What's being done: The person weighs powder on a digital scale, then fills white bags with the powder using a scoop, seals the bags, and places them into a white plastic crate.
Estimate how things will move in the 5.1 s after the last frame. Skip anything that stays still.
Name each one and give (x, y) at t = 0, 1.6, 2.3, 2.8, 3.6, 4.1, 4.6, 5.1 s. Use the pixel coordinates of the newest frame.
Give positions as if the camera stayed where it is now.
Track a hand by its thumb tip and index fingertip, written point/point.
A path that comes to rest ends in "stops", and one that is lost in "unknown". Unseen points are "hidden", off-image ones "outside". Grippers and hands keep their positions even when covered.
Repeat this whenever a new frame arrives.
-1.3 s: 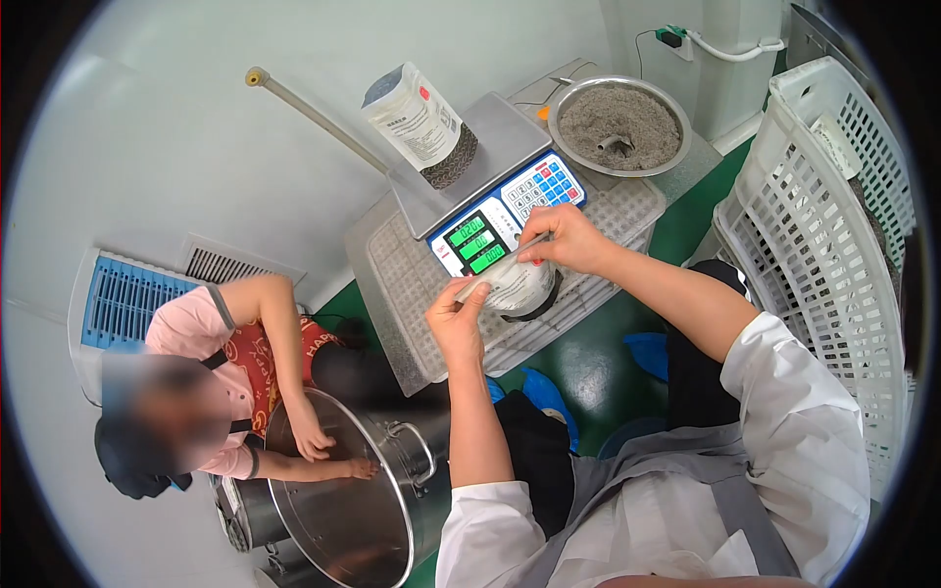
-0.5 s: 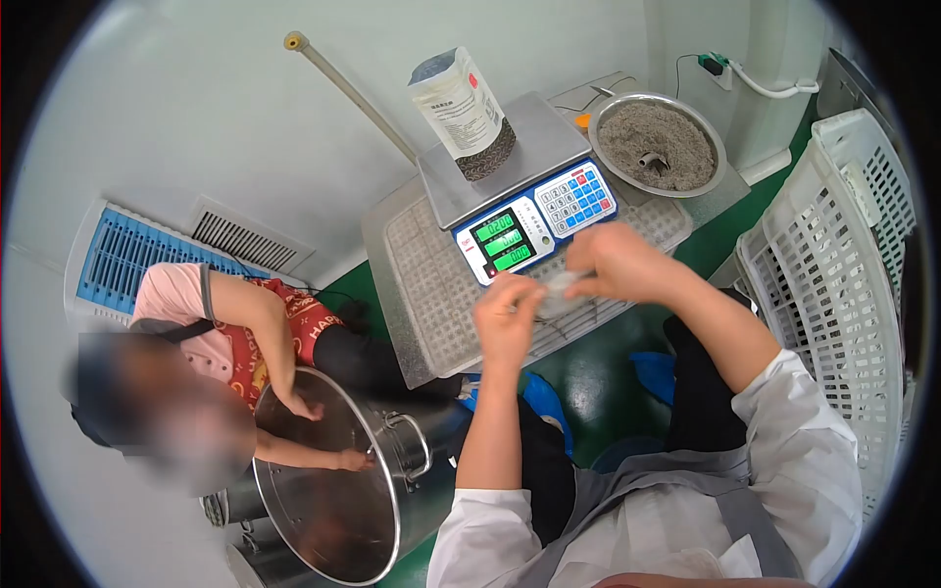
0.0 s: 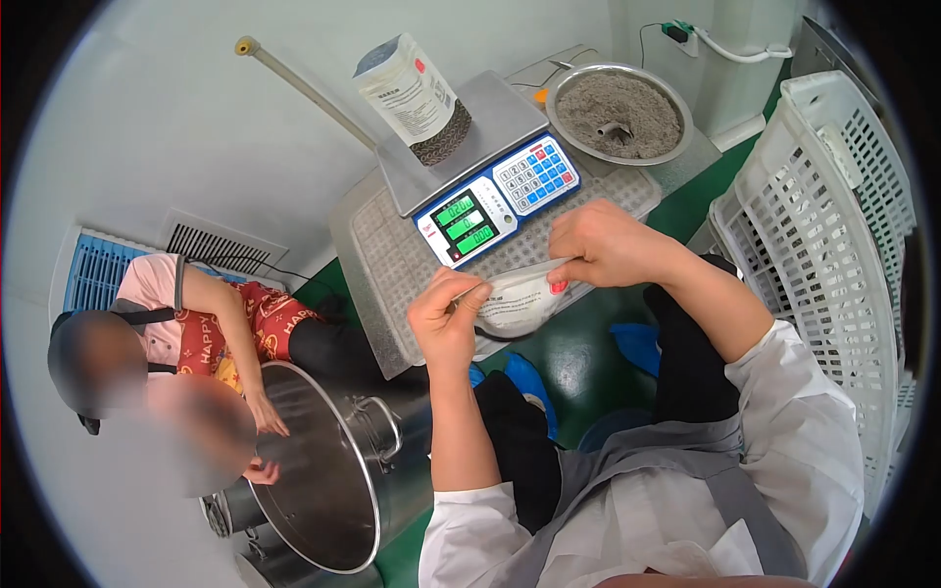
metal scoop: (615, 132) (615, 132) (615, 132) (615, 132) (603, 134) (617, 73) (626, 119) (572, 50)
left hand: (486, 287)/(480, 285) (484, 293)/(493, 292) (500, 302)/(500, 277) (506, 308)/(506, 290) (514, 305)/(507, 293) stops

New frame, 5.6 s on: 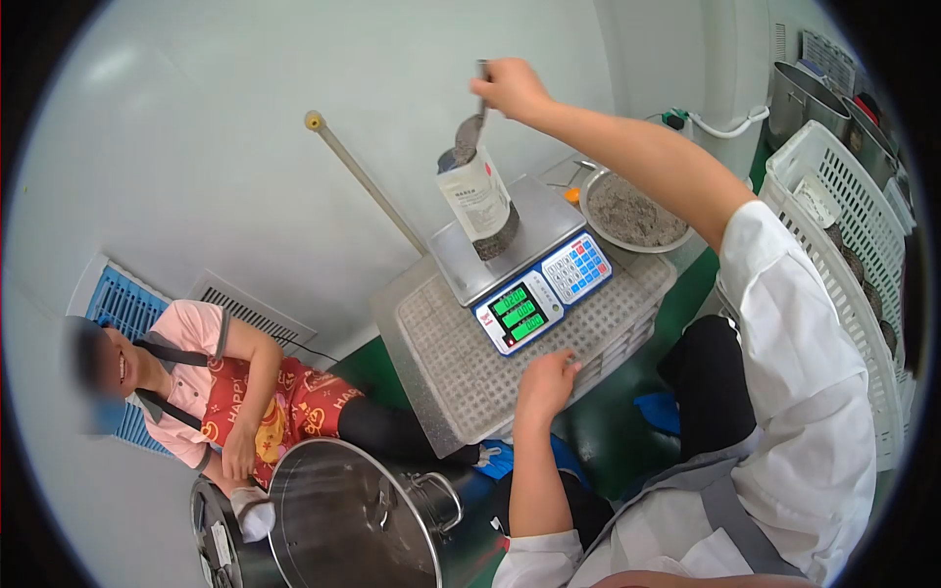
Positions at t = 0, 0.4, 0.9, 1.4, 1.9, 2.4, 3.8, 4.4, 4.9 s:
metal scoop: (472, 125) (563, 169) (636, 214) (637, 215) (630, 210) (632, 207) hidden hidden (622, 228)

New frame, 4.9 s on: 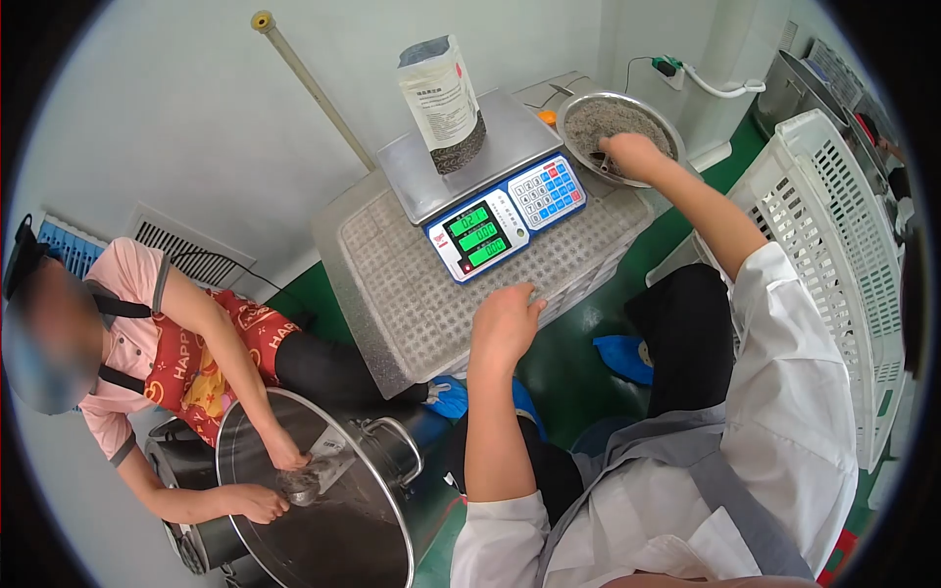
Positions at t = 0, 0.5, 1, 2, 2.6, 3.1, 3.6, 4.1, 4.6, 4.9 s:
white stand-up bag: (443, 106) (443, 106) (452, 120) (472, 290) (480, 307) (465, 291) (465, 304) (452, 292) (491, 265) (496, 274)
left hand: (538, 304)/(526, 291) (538, 296)/(526, 281) (495, 266)/(480, 255) (442, 308)/(450, 300) (450, 311)/(457, 302) (428, 286)/(437, 282) (441, 295)/(447, 290) (408, 305)/(421, 300) (462, 282)/(470, 276) (485, 265)/(474, 252)
right hand: (613, 155)/(605, 150) (428, 45)/(433, 29) (429, 67)/(434, 56) (481, 266)/(489, 255) (510, 305)/(503, 278) (544, 251)/(571, 266) (479, 305)/(499, 286) (554, 247)/(534, 218) (536, 221)/(529, 235) (525, 238)/(523, 247)

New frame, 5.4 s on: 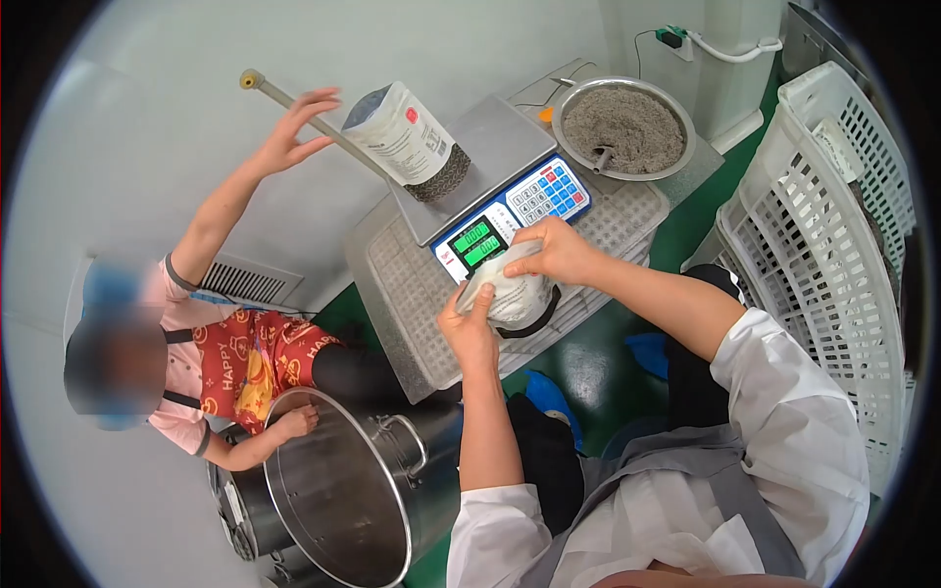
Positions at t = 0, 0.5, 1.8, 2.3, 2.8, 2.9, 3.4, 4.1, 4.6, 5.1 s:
white stand-up bag: (515, 291) (537, 308) (540, 321) (583, 110) hidden hidden (878, 227) (860, 182) hidden hidden
metal scoop: (604, 156) (604, 156) (604, 156) (604, 156) (604, 156) (604, 156) (604, 156) (604, 156) (603, 164) (609, 98)
left hand: (484, 285)/(478, 278) (522, 298)/(519, 301) (536, 350)/(532, 344) (510, 318)/(502, 345) (533, 300)/(532, 325) (536, 304)/(533, 329) (539, 309)/(537, 328) (572, 329)/(561, 329) (549, 334)/(533, 325) (542, 334)/(527, 327)
right hand: (507, 275)/(507, 264) (543, 307)/(548, 297) (532, 289)/(556, 287) (592, 26)/(632, 73) unknown

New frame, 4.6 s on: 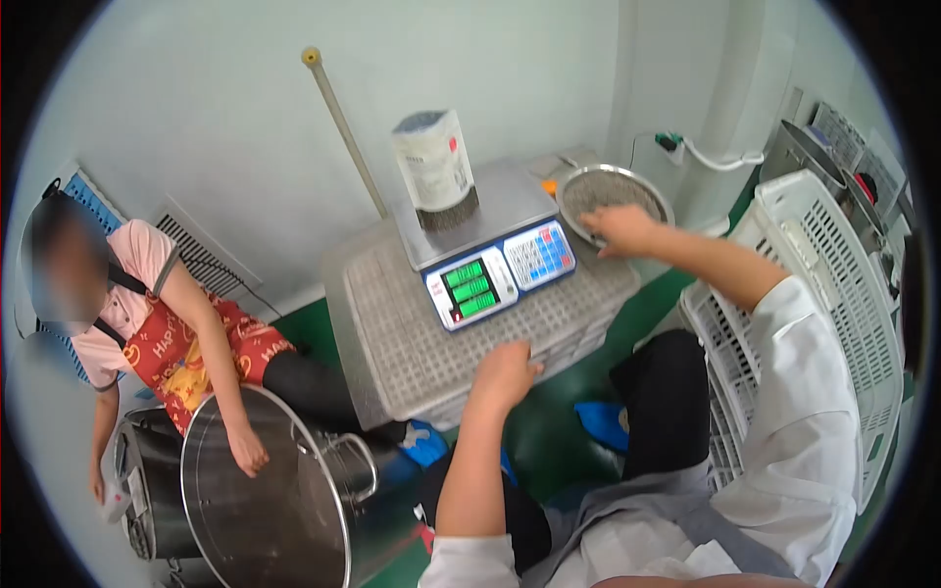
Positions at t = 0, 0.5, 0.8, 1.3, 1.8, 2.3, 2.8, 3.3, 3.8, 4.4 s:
white stand-up bag: (437, 169) (437, 169) (437, 169) (437, 169) (437, 169) (437, 169) (437, 169) (437, 169) (419, 179) (468, 329)
metal scoop: (595, 235) (612, 181) (609, 197) (620, 197) (529, 89) (437, 86) (588, 169) (605, 235) (605, 235) hidden
left hand: (538, 367)/(521, 359) (532, 366)/(516, 359) (535, 363)/(519, 357) (543, 359)/(527, 351) (545, 357)/(528, 351) (538, 357)/(522, 352) (532, 360)/(515, 355) (528, 354)/(512, 350) (426, 294)/(399, 289) (411, 328)/(432, 323)
right hand: (602, 257)/(584, 221) (620, 157)/(626, 162) (619, 180)/(620, 189) (648, 188)/(644, 194) (576, 79)/(570, 88) (444, 58)/(454, 69) (605, 146)/(613, 156) (505, 130)/(487, 110) (408, 148)/(414, 135) (438, 321)/(444, 308)

